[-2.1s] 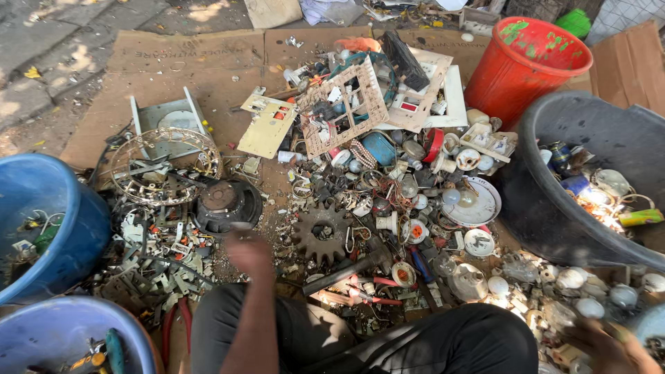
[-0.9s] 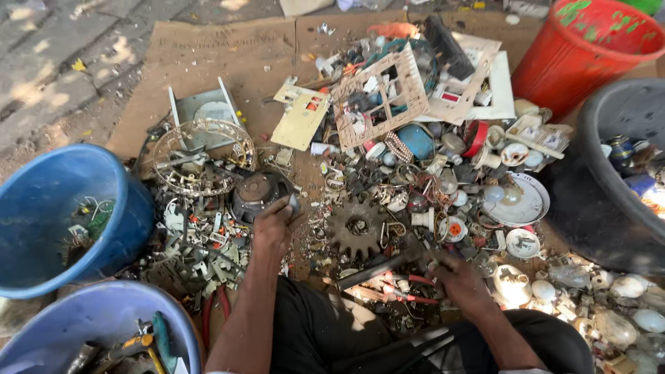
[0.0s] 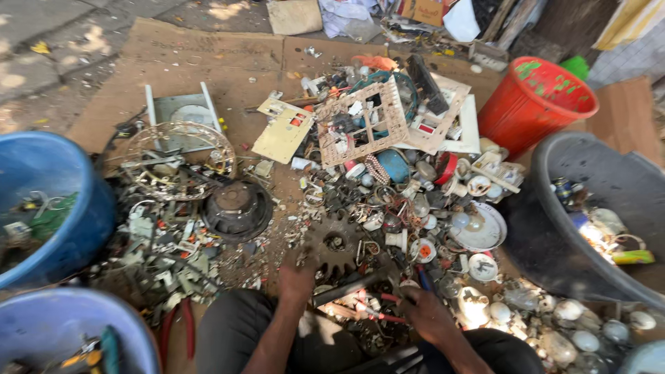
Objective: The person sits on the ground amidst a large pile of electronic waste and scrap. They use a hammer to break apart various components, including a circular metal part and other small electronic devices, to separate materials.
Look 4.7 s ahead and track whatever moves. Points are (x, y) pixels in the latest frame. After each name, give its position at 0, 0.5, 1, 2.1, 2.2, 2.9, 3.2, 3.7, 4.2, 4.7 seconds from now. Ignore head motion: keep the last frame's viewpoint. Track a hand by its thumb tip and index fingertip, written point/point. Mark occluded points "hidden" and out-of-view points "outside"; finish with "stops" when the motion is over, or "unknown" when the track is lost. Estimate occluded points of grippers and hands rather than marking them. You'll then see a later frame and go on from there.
left hand: (312, 256)/(300, 245) (317, 251)/(308, 241) (317, 251)/(310, 243) (322, 249)/(324, 243) (337, 251)/(343, 250) (323, 244)/(326, 244) (327, 250)/(324, 245) (327, 247)/(321, 240) (333, 249)/(327, 244) (332, 254)/(330, 254)
right hand: (401, 304)/(400, 305) (383, 222)/(380, 216) (378, 224)/(383, 222) (410, 233)/(405, 247) (393, 251)/(386, 268) (497, 251)/(489, 246) (488, 256)/(487, 232) (429, 281)/(424, 268) (421, 246)/(435, 247) (431, 239)/(441, 248)

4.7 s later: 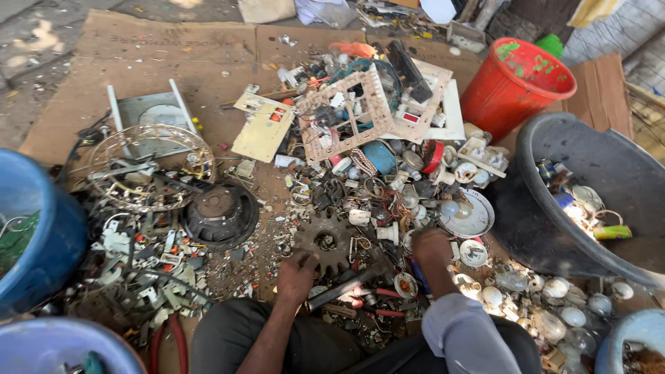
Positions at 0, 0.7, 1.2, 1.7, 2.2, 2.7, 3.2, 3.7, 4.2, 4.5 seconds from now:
metal hammer: (351, 284) (348, 276) (359, 288) (402, 297) (365, 254) (348, 251) (332, 259) (423, 262) (353, 252) (349, 262)
left hand: (316, 256)/(314, 255) (296, 265)/(298, 262) (294, 268)/(297, 265) (292, 262)/(294, 256) (289, 264)/(294, 257) (295, 265)/(295, 275) (303, 263)/(301, 270) (305, 262)/(294, 263) (299, 260)/(296, 257) (296, 262)/(297, 256)
right hand: (415, 231)/(425, 239) (338, 292)/(349, 300) (365, 269)/(356, 274) (367, 296)/(364, 276) (356, 274)/(349, 280) (355, 262)/(352, 275) (341, 288)/(334, 273) (398, 280)/(383, 269) (356, 275)/(358, 283) (339, 283)/(344, 281)

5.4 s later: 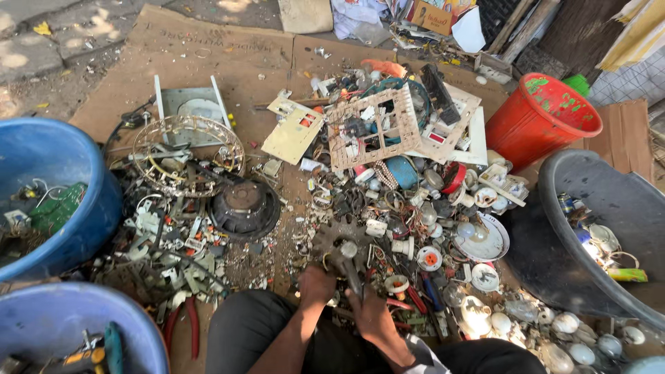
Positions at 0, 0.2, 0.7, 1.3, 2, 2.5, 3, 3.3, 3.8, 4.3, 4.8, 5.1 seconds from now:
metal hammer: (352, 273) (379, 277) (416, 274) (386, 262) (430, 264) (369, 267) (364, 269) (425, 262) (391, 261) (365, 262) (447, 288) (358, 271)
yellowish metal ring: (334, 264) (337, 264) (339, 264) (339, 269) (341, 267) (341, 266) (338, 264) (345, 262) stops
right hand: (351, 289)/(359, 295) (379, 274)/(370, 285) (399, 286)/(393, 286) (380, 282)/(380, 286) (400, 278)/(394, 281) (368, 286)/(369, 292) (374, 289)/(384, 291) (400, 285)/(393, 288) (390, 283)/(386, 290) (364, 294)/(364, 280) (389, 284)/(389, 284) (358, 282)/(375, 271)

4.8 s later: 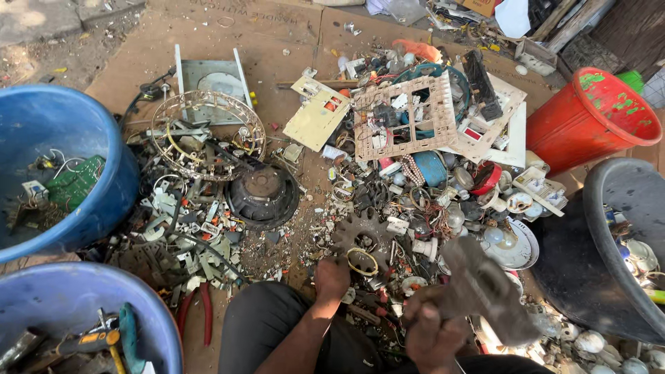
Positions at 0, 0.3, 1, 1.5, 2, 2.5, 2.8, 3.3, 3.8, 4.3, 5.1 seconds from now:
metal hammer: (468, 301) (372, 269) (393, 288) (399, 305) (419, 297) stops
yellowish metal ring: (362, 261) (361, 261) (358, 263) (377, 290) (372, 310) (388, 313) (392, 312) (395, 305) (394, 304) hidden hidden
white round socket with orange center: (450, 259) (450, 259) (450, 259) (450, 259) (450, 259) (450, 259) (450, 259) (450, 259) (450, 259) (450, 259) (465, 252)
left hand: (344, 256)/(343, 261) (338, 256)/(340, 260) (345, 258)/(343, 262) (370, 286)/(371, 278) (364, 295)/(367, 292) (376, 302)/(384, 310) (378, 311)/(384, 312) (382, 316)/(383, 321) (375, 311)/(371, 308) (348, 279)/(348, 277) (348, 270)/(345, 260)
right hand: (410, 295)/(409, 293) (373, 284)/(390, 272) (394, 284)/(384, 299) (398, 289)/(399, 278) (389, 310)/(384, 304) (404, 303)/(397, 297) (404, 300)/(399, 294) (410, 300)/(405, 297) (410, 299)/(404, 294) (542, 290)/(552, 273) (475, 257)/(480, 254)

